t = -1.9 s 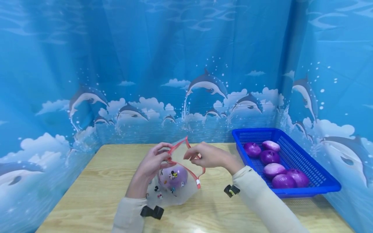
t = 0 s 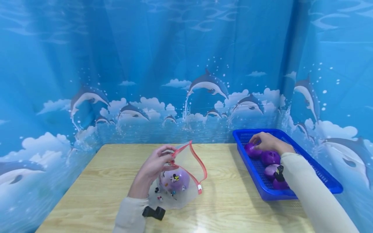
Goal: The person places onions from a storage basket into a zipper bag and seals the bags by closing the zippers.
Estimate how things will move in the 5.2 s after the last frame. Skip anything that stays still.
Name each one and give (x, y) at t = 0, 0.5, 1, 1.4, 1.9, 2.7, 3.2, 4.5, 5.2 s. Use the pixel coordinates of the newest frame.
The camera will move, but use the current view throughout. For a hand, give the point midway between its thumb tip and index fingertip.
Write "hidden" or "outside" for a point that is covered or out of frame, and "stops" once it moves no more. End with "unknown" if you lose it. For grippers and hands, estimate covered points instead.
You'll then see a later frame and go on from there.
dark purple onion: (253, 151) (253, 151) (252, 151) (252, 150) (251, 150) (256, 147) (250, 143) (221, 145) (207, 156)
right hand: (251, 147) (254, 146) (252, 150) (248, 152) (247, 153) (253, 143) (246, 140) (219, 143) (203, 155)

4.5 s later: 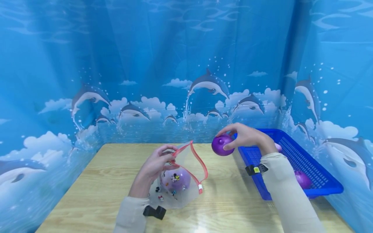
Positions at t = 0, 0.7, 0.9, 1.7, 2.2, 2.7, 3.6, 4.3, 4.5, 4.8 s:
dark purple onion: (223, 145) (208, 155) (204, 157) (193, 158) (189, 159) (186, 158) (173, 166) stops
right hand: (220, 143) (204, 155) (200, 157) (189, 158) (185, 160) (187, 158) (184, 165) (193, 160) (195, 160) (197, 157)

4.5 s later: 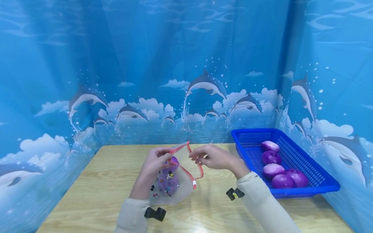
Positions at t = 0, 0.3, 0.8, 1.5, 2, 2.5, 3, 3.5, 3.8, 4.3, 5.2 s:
pale purple and white onion: (273, 172) (273, 172) (273, 172) (273, 172) (273, 172) (273, 172) (272, 171) (268, 170) (266, 169) (264, 161) (251, 151)
right hand: (193, 160) (196, 157) (207, 152) (233, 145) (254, 148) (268, 161) (270, 166) (266, 167) (265, 167) (263, 159) (250, 149)

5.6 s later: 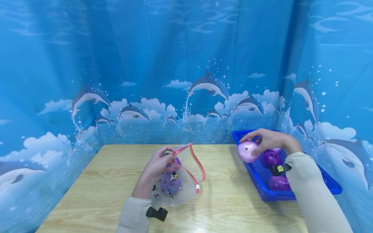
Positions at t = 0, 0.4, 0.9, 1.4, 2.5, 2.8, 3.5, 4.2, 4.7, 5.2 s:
pale purple and white onion: (248, 151) (241, 151) (232, 152) (224, 154) (209, 157) (205, 159) (198, 162) (194, 164) (191, 167) (184, 176)
right hand: (245, 149) (238, 150) (229, 151) (221, 153) (205, 156) (202, 158) (196, 161) (191, 164) (190, 164) (195, 161)

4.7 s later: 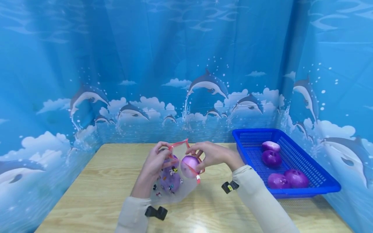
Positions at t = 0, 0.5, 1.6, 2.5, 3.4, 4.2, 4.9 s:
pale purple and white onion: (191, 166) (184, 176) stops
right hand: (190, 163) (195, 160) (222, 152) (250, 150) (272, 154) (269, 155) (264, 156)

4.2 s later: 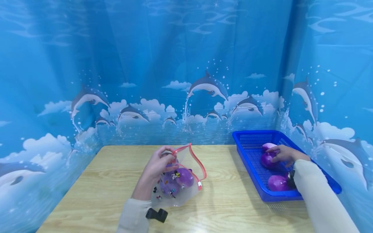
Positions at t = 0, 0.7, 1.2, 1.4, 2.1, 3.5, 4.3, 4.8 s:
dark purple onion: (270, 161) (266, 159) (265, 157) (263, 154) (254, 148) (234, 145) (221, 149) (214, 151)
right hand: (269, 156) (264, 158) (263, 157) (260, 153) (251, 147) (232, 144) (219, 148) (211, 150)

